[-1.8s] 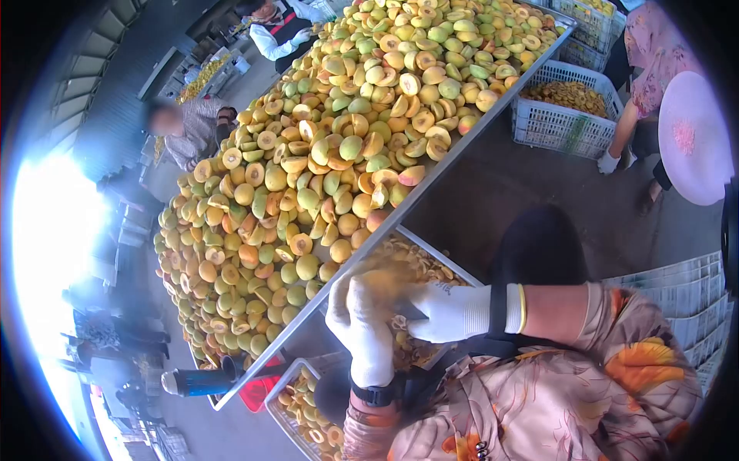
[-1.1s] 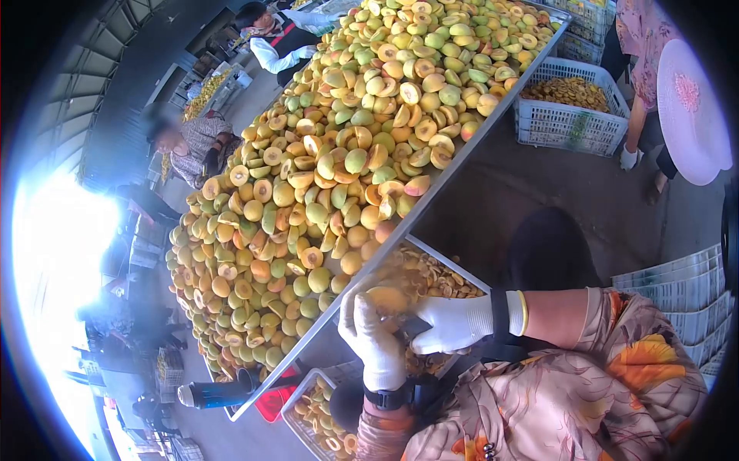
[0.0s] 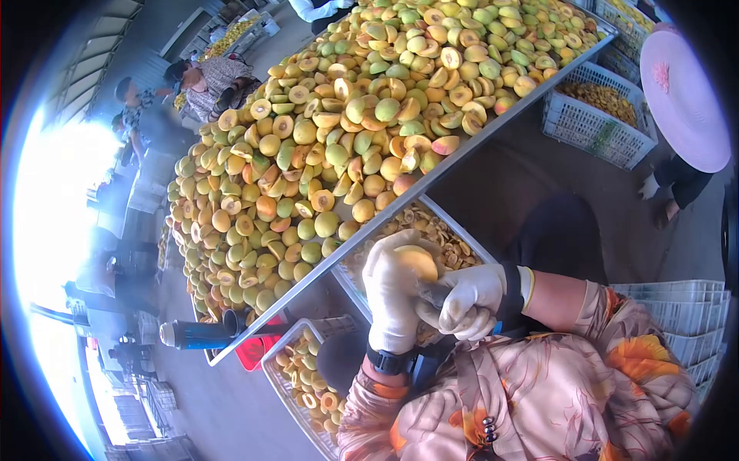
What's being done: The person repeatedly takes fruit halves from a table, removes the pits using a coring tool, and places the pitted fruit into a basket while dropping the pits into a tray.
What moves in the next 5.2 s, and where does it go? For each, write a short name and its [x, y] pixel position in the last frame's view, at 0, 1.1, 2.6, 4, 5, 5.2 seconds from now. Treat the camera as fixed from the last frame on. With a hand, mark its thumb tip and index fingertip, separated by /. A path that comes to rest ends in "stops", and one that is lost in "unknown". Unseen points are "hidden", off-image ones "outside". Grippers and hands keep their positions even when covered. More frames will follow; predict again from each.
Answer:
metal coring tool: [432, 295] [393, 329] [418, 293] [424, 287] [428, 278] [429, 282]
yellow peach half: [415, 264] [361, 296] hidden hidden hidden hidden
yellow peach half: hidden hidden hidden [357, 263] [406, 270] [410, 270]
left hand: [397, 257]/[414, 238] [328, 288]/[359, 276] [320, 392]/[320, 393] [354, 259]/[352, 236] [369, 260]/[387, 242] [377, 257]/[398, 246]
right hand: [446, 324]/[452, 320] [423, 364]/[414, 360] [422, 305]/[425, 288] [432, 302]/[433, 282] [427, 291]/[418, 278] [426, 306]/[414, 292]

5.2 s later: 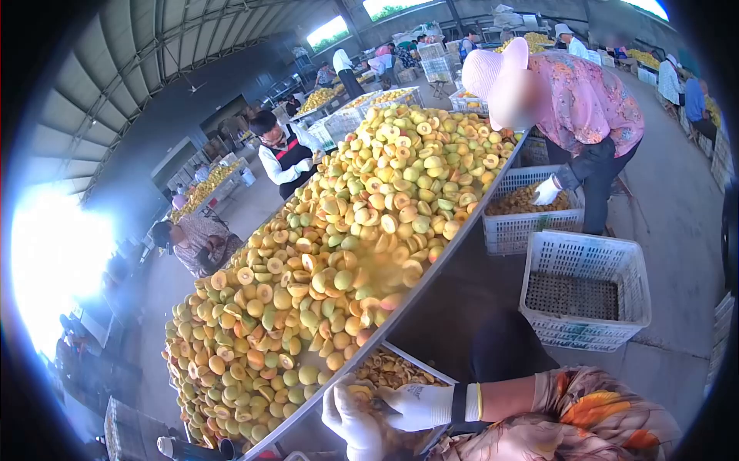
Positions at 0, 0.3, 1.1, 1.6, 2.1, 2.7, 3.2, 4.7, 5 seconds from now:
metal coring tool: [380, 402] [380, 410] [382, 423] hidden hidden [363, 413] [368, 432] [407, 421] [407, 422]
yellow peach half: [358, 394] [361, 389] [302, 449] hidden hidden hidden hidden hidden hidden
left hand: [334, 387]/[349, 381] [335, 380]/[352, 374] [296, 438]/[296, 435] [323, 360]/[312, 357] [331, 360]/[304, 349] [323, 404]/[331, 384] [321, 416]/[330, 402] outside outside
right hand: [380, 418]/[372, 411] [383, 425]/[364, 408] [395, 433]/[405, 428] [409, 422]/[404, 416] [402, 419]/[401, 412] [368, 423]/[365, 410] [364, 434]/[358, 427] [411, 425]/[413, 416] [411, 429]/[409, 419]

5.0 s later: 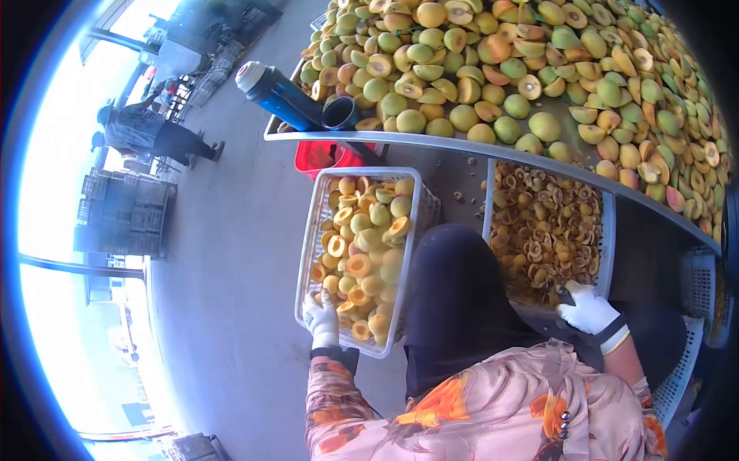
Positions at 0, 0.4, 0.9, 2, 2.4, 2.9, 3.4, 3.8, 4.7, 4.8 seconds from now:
metal coring tool: [565, 296] [558, 292] [568, 290] [596, 266] [623, 294] [611, 318] [606, 303] [571, 287] [556, 300] [550, 303]
orange peach half: hidden hidden hidden [570, 133] [636, 263] [623, 279] [624, 247] [571, 258] [474, 249] [425, 257]
left hand: [326, 291]/[315, 291] [357, 271]/[340, 270] [449, 95]/[443, 85] [568, 132]/[568, 105] [643, 269]/[646, 231] [628, 267]/[633, 249] [629, 227]/[629, 217] [567, 236]/[580, 223] [454, 230]/[480, 215] [402, 241]/[429, 224]
right hand: [561, 309]/[567, 293] [558, 305]/[564, 297] [567, 303]/[569, 293] [591, 282]/[596, 264] [609, 310]/[624, 285] [596, 336]/[608, 297] [602, 322]/[612, 305] [565, 304]/[578, 285] [557, 314]/[566, 298] [550, 314]/[559, 298]

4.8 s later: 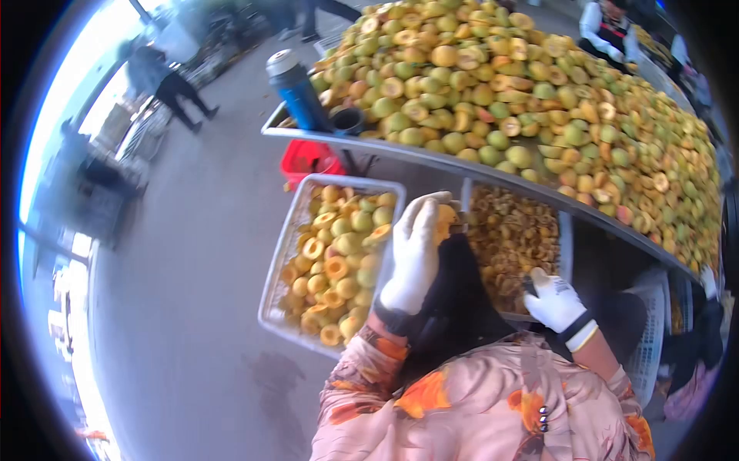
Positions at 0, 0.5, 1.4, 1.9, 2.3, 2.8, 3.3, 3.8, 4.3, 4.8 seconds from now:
metal coring tool: [529, 286] [517, 303] [532, 283] [531, 282] [527, 284] [523, 271] [519, 266] [520, 263] [519, 268] [539, 234]
left hand: [430, 203]/[447, 197] [295, 312]/[278, 309] [437, 109]/[434, 89] [476, 127]/[462, 116] [475, 133]/[459, 112] [450, 99]/[441, 81] [341, 69]/[336, 55] [336, 86]/[329, 82] [343, 88]/[327, 81] [470, 92]/[472, 91]
right hand: [531, 294]/[535, 282] [515, 313]/[522, 301] [531, 290]/[533, 282] [531, 287]/[531, 280] [527, 289]/[527, 282] [523, 279]/[524, 271] [515, 274]/[515, 264] [516, 269]/[517, 259] [515, 274]/[515, 262] [537, 242]/[540, 233]

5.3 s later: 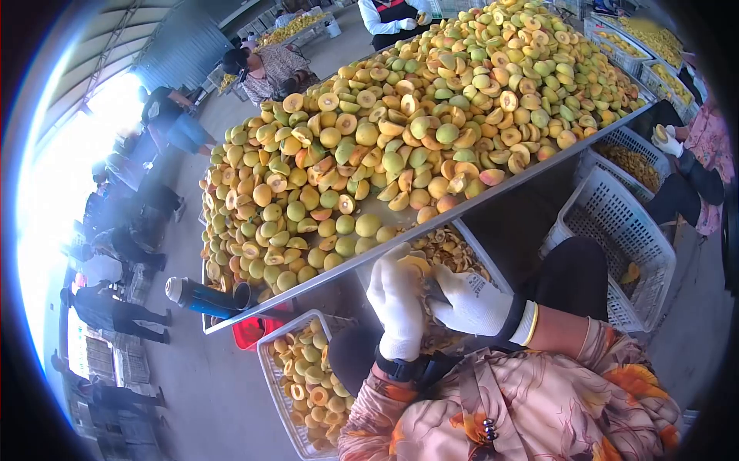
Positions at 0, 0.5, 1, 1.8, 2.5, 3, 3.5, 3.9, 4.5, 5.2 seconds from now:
metal coring tool: [433, 289] [446, 320] [445, 309] [419, 325] [453, 318] [446, 314] [402, 295] [427, 324] [445, 332] [436, 325]
yellow peach half: [413, 269] [428, 294] [425, 284] [382, 293] hidden hidden hidden hidden hidden hidden
yellow peach half: hidden hidden hidden hidden hidden [273, 254] [335, 272] [404, 305] [425, 324] [416, 314]
left hand: [384, 260]/[404, 249] [403, 273]/[418, 268] [395, 263]/[421, 258] [355, 271]/[390, 270] [346, 431]/[332, 437] [280, 260]/[266, 242] [329, 264]/[337, 249] [380, 293]/[399, 280] [396, 309]/[414, 297] [384, 309]/[406, 298]
right hand: [431, 303]/[433, 281] [443, 341]/[433, 315] [445, 331]/[431, 303] [445, 355]/[450, 351] [455, 327]/[460, 316] [450, 321]/[446, 308] [404, 314]/[402, 294] [419, 336]/[422, 318] [443, 346]/[442, 322] [435, 343]/[433, 316]

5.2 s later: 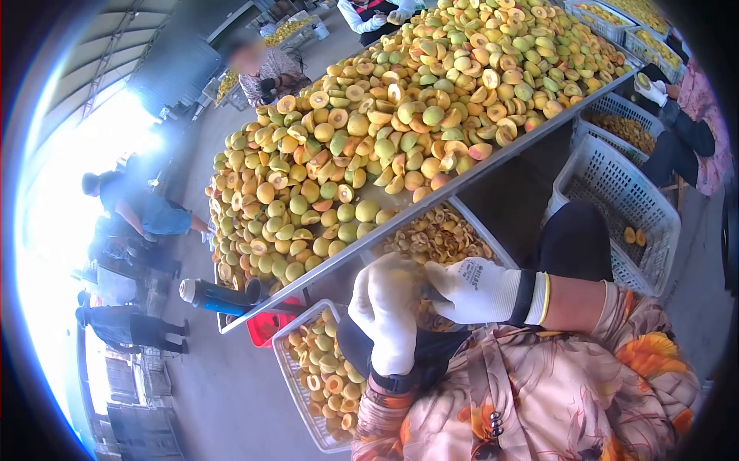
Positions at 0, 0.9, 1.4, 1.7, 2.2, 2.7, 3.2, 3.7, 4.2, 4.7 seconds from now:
metal coring tool: [430, 289] [436, 285] [424, 287] [417, 277] [450, 282] [455, 303] [450, 294] [450, 283] [422, 244] [442, 275]
yellow peach half: [404, 274] [417, 262] [406, 263] [367, 273] [319, 348] hidden hidden hidden hidden hidden
yellow-green peach half: [367, 210] [367, 210] [367, 210] [367, 210] [367, 210] [367, 210] [367, 210] [369, 205] [397, 237] [416, 259]
left hand: [372, 270]/[394, 260] [395, 242]/[416, 242] [377, 244]/[414, 239] [330, 265]/[365, 246] [306, 349]/[313, 340] [370, 415]/[356, 416] [311, 346]/[311, 352] [376, 205]/[357, 195] [383, 239]/[390, 218] [409, 258]/[401, 232]
right hand: [430, 308]/[426, 281] [440, 314]/[436, 311] [439, 313]/[444, 316] [420, 303]/[421, 294] [455, 287]/[450, 273] [457, 313]/[454, 300] [452, 301]/[457, 292] [451, 288]/[456, 280] [424, 262]/[426, 241] [440, 294]/[443, 270]

